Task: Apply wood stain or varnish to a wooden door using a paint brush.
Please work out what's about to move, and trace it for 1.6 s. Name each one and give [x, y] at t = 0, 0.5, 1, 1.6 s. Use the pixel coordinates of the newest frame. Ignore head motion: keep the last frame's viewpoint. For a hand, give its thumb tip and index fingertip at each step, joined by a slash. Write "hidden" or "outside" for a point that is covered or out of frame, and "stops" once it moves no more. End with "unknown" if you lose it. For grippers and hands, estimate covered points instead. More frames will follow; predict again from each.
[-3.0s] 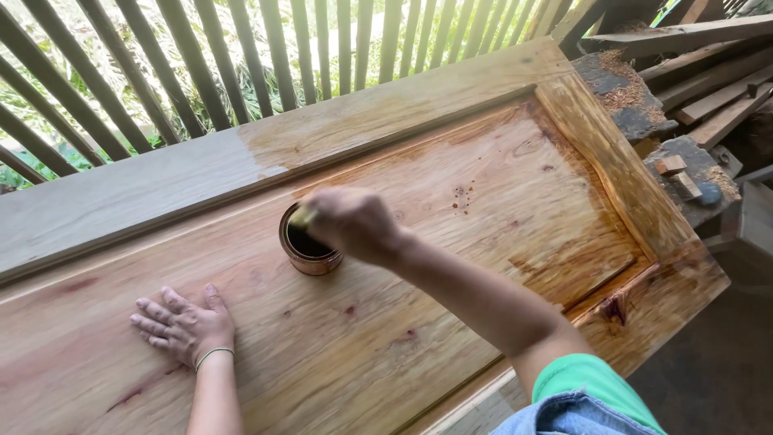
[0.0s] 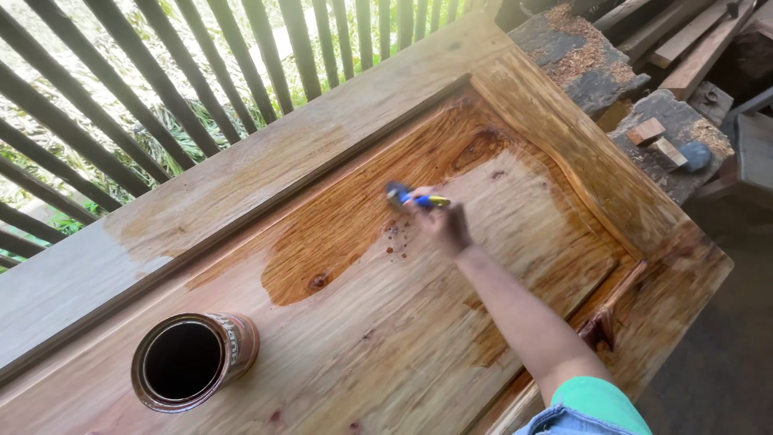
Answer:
blue and yellow paint brush: [411, 198] [521, 155] [345, 299] [466, 215]
right hand: [405, 199]/[411, 198] [519, 150]/[523, 149] [340, 315]/[340, 308] [465, 215]/[460, 213]

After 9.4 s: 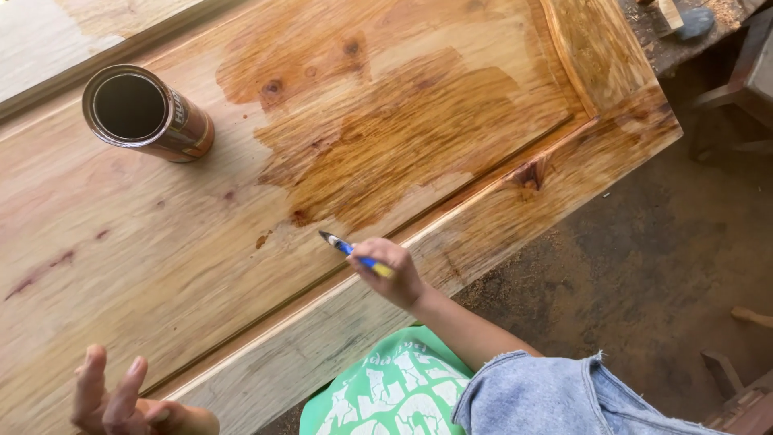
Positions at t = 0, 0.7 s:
blue and yellow paint brush: [351, 251] [398, 241]
left hand: [158, 417]/[142, 365] [262, 346]/[237, 326]
right hand: [349, 257]/[351, 260] [389, 243]/[396, 245]

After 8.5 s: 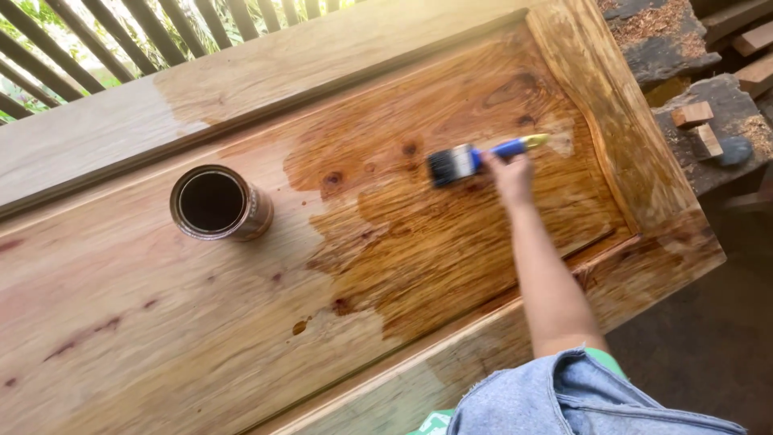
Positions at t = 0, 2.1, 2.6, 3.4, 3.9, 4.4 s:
blue and yellow paint brush: [478, 160] [454, 190] [592, 139] [440, 197] [521, 163] [410, 185]
open can of wood stain: [220, 204] [220, 204] [220, 204] [220, 204] [248, 185] [180, 235]
right hand: [480, 153]/[493, 154] [452, 200]/[451, 194] [591, 133]/[600, 131] [442, 196]/[442, 195] [511, 172]/[516, 165] [410, 181]/[411, 177]

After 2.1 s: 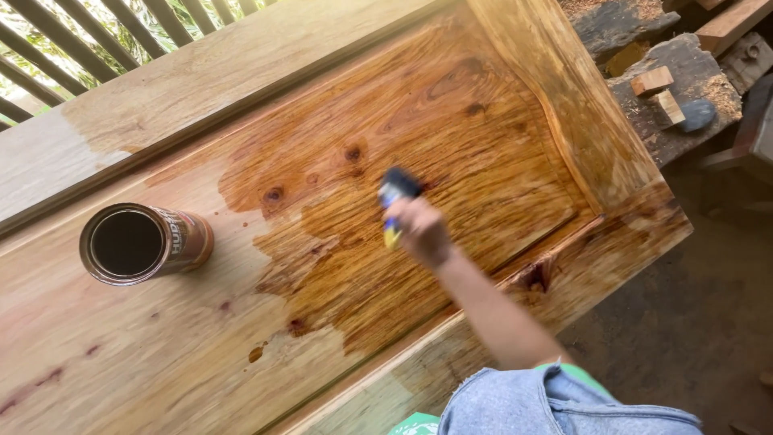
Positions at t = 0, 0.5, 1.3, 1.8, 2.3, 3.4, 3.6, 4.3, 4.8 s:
blue and yellow paint brush: [395, 203] [539, 140] [373, 216] [469, 168] [340, 205] [347, 287] [224, 401] [320, 420] outside
open can of wood stain: [145, 243] [145, 243] [145, 243] [162, 214] [87, 276] outside outside outside outside
right hand: [394, 214]/[390, 209] [539, 133]/[547, 131] [374, 214]/[376, 213] [460, 178]/[463, 171] [341, 200]/[339, 196] [344, 288]/[344, 289] [226, 410]/[212, 409] [317, 409]/[326, 407] outside

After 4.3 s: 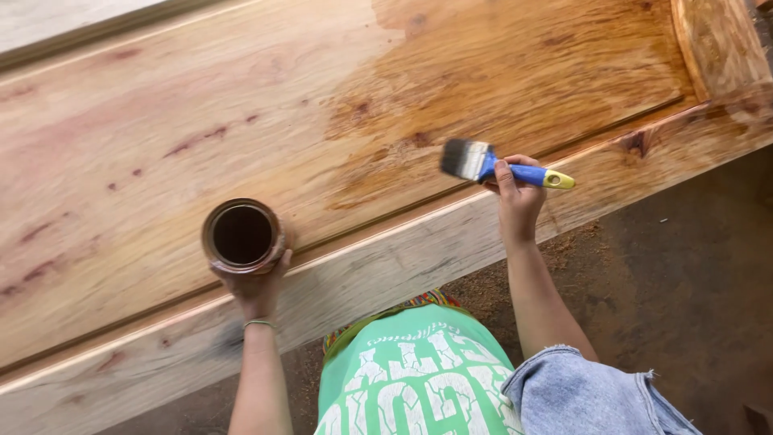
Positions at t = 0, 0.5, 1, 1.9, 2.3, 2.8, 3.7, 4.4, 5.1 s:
blue and yellow paint brush: [499, 169] [311, 228] [244, 228] [210, 165] [168, 127] outside outside outside outside
open can of wood stain: [245, 237] [265, 228] [237, 224] [204, 181] [174, 145] [90, 126] [91, 146] stops
left hand: [291, 261]/[221, 244] [303, 253]/[240, 216] [287, 250]/[224, 206] [257, 210]/[188, 169] [244, 179]/[162, 142] [184, 152]/[96, 141] [164, 195]/[86, 160] [159, 195]/[85, 168] [150, 193]/[65, 161]
right hand: [501, 157]/[506, 158] [295, 232]/[303, 227] [236, 231]/[240, 223] [194, 161]/[200, 161] [173, 133]/[163, 122] outside outside outside outside

